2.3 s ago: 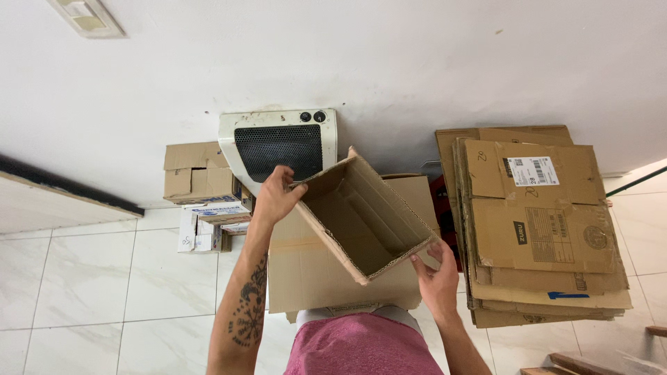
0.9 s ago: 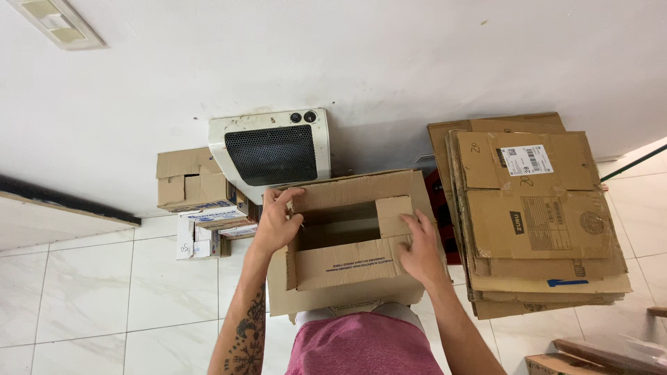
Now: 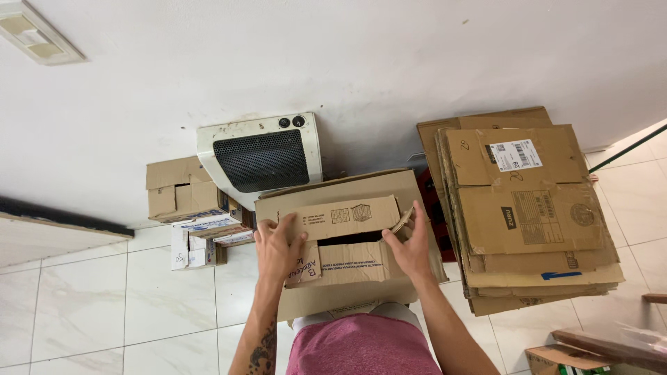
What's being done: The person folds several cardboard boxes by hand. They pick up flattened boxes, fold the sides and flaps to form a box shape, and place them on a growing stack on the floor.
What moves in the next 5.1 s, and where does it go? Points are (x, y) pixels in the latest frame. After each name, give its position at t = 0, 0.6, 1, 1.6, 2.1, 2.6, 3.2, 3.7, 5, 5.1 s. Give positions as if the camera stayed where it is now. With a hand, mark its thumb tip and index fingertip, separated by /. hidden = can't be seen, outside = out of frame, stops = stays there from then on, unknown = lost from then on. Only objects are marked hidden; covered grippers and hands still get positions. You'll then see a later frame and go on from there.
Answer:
rectangular cardboard box with blue print: (344, 240) (340, 241) (341, 243) (347, 220) (349, 226) (347, 249) (342, 241) (346, 240) (349, 247) (348, 247)
left hand: (304, 233)/(297, 218) (331, 240)/(350, 233) (275, 236)/(285, 220) (256, 231)/(271, 222) (278, 253)/(290, 245) (286, 252)/(284, 238) (287, 246)/(294, 212) (298, 242)/(296, 211) (308, 243)/(296, 238) (307, 242)/(301, 232)
right hand: (383, 231)/(416, 202) (376, 231)/(408, 200) (389, 228)/(409, 210) (431, 223)/(411, 219) (399, 276)/(407, 240) (402, 285)/(411, 250) (396, 273)/(396, 272) (381, 248)/(388, 231) (382, 225)/(397, 215) (375, 232)/(394, 217)

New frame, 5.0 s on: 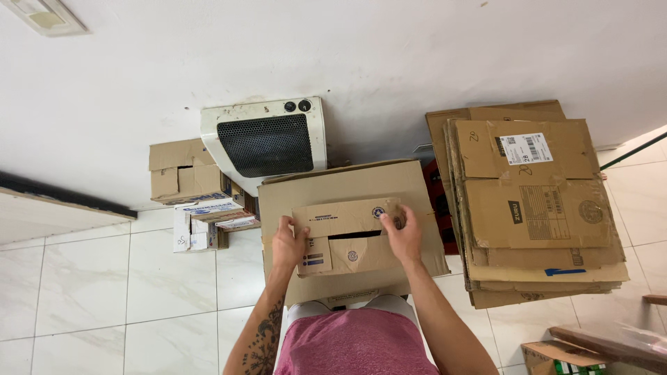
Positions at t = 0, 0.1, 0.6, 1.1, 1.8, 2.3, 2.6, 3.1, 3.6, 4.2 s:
rectangular cardboard box with blue print: (349, 235) (348, 235) (348, 236) (344, 239) (252, 317) (121, 329) (77, 330) (125, 242) (165, 212) (167, 211)
left hand: (308, 230)/(296, 225) (307, 229)/(301, 219) (301, 233)/(295, 225) (299, 247)/(289, 235) (210, 351)/(208, 330) (106, 363)/(106, 348) (72, 365)/(80, 351) (128, 279)/(135, 276) (168, 244)/(172, 244) (171, 242)/(165, 250)
right hand: (383, 215)/(399, 205) (376, 222)/(395, 208) (377, 222)/(399, 224) (373, 224)/(393, 219) (268, 277)/(281, 238) (149, 292)/(180, 259) (120, 285)/(147, 261) (220, 289)/(231, 287) (258, 290)/(267, 289) (254, 302)/(265, 301)

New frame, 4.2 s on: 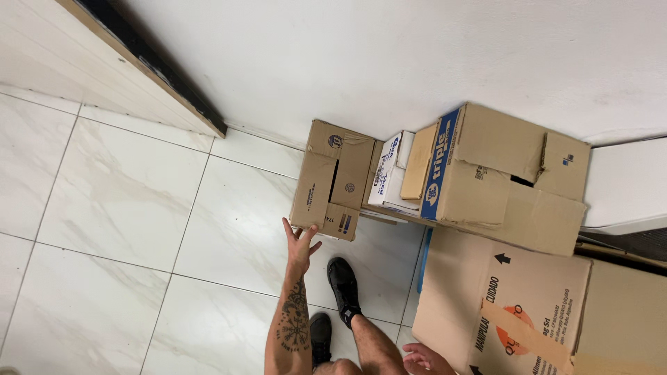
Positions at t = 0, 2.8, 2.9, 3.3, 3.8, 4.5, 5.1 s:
rectangular cardboard box with blue print: (332, 180) hidden hidden (316, 196) stops
left hand: (314, 225)/(283, 219) outside outside outside outside outside outside

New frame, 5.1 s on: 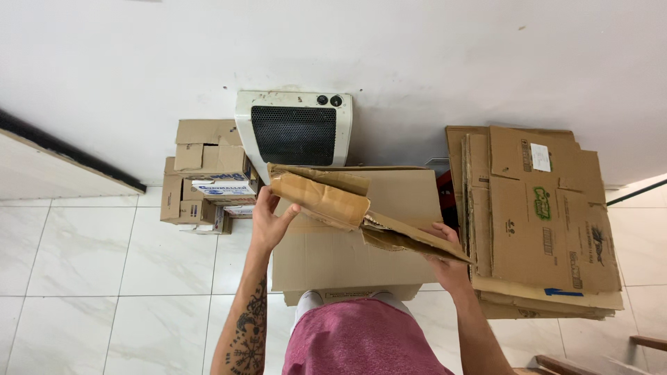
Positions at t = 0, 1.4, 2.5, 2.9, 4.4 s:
brown ZURU cardboard box marked 20: (360, 214) (377, 209) (390, 204) (381, 205) (394, 218)
left hand: (301, 203)/(285, 187) (322, 172)/(326, 160) (331, 172)/(355, 160) (333, 169)/(350, 141) (372, 195)/(357, 157)
right hand: (422, 246)/(434, 225) (413, 259)/(418, 243) (430, 255)/(440, 248) (428, 269)/(437, 271) (401, 204)/(416, 181)

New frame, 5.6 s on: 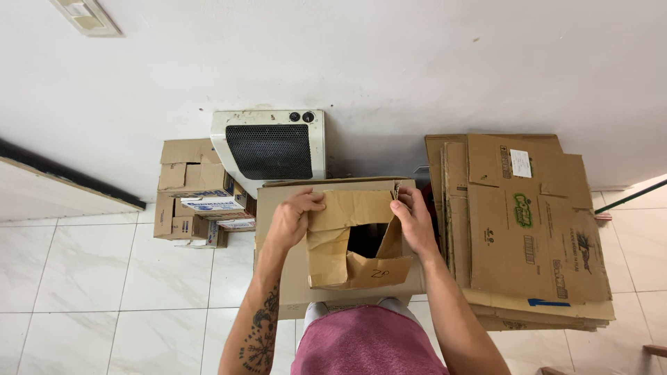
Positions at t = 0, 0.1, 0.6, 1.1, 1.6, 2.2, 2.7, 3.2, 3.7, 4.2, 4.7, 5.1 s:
brown ZURU cardboard box marked 20: (360, 235) (359, 236) (359, 233) (361, 232) (361, 234) (359, 231) (369, 228) (373, 220) (364, 202) (370, 215) (369, 227) (370, 227)
left hand: (310, 207)/(324, 208) (312, 209)/(327, 206) (352, 227)/(364, 219) (363, 260)/(343, 210) (358, 264)/(349, 220) (367, 268)/(321, 212) (355, 251)/(320, 214) (354, 247)/(325, 201) (313, 221)/(314, 210) (320, 262)/(328, 243) (316, 212)/(317, 203) (337, 212)/(345, 196)
right hand: (388, 199)/(396, 186) (388, 198)/(396, 186) (373, 202)/(390, 189) (370, 216)/(397, 187) (368, 239)/(375, 244) (386, 232)/(391, 213) (400, 220)/(411, 202) (423, 201)/(424, 200) (393, 242)/(405, 205) (393, 260)/(398, 245) (398, 272)/(417, 238) (396, 273)/(408, 265)

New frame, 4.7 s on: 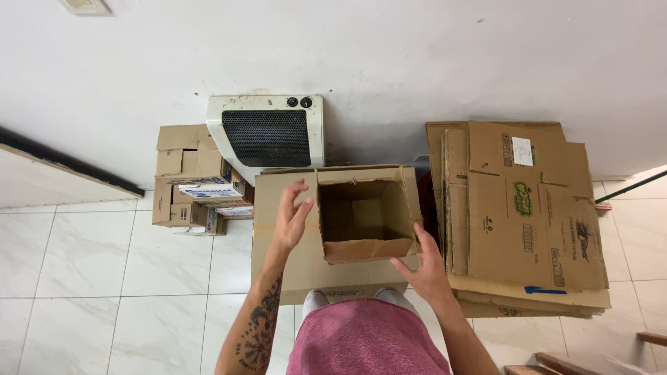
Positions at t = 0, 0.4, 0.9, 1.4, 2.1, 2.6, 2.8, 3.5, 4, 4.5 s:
left hand: (312, 200)/(313, 191) (333, 201)/(341, 185) (316, 191)/(338, 163) (317, 191)/(335, 162) (340, 187)/(337, 165) (352, 190)/(348, 183) (355, 203)/(350, 193) (357, 220)/(372, 216) (369, 210)/(390, 198) (348, 226)/(342, 200)
right hand: (394, 261)/(414, 227) (392, 261)/(404, 254) (386, 265)/(399, 262) (385, 239)/(390, 240) (363, 213)/(387, 179) (384, 204)/(395, 201) (391, 202)/(396, 209) (391, 204)/(396, 209) (394, 204)/(397, 210) (376, 216)/(393, 192)

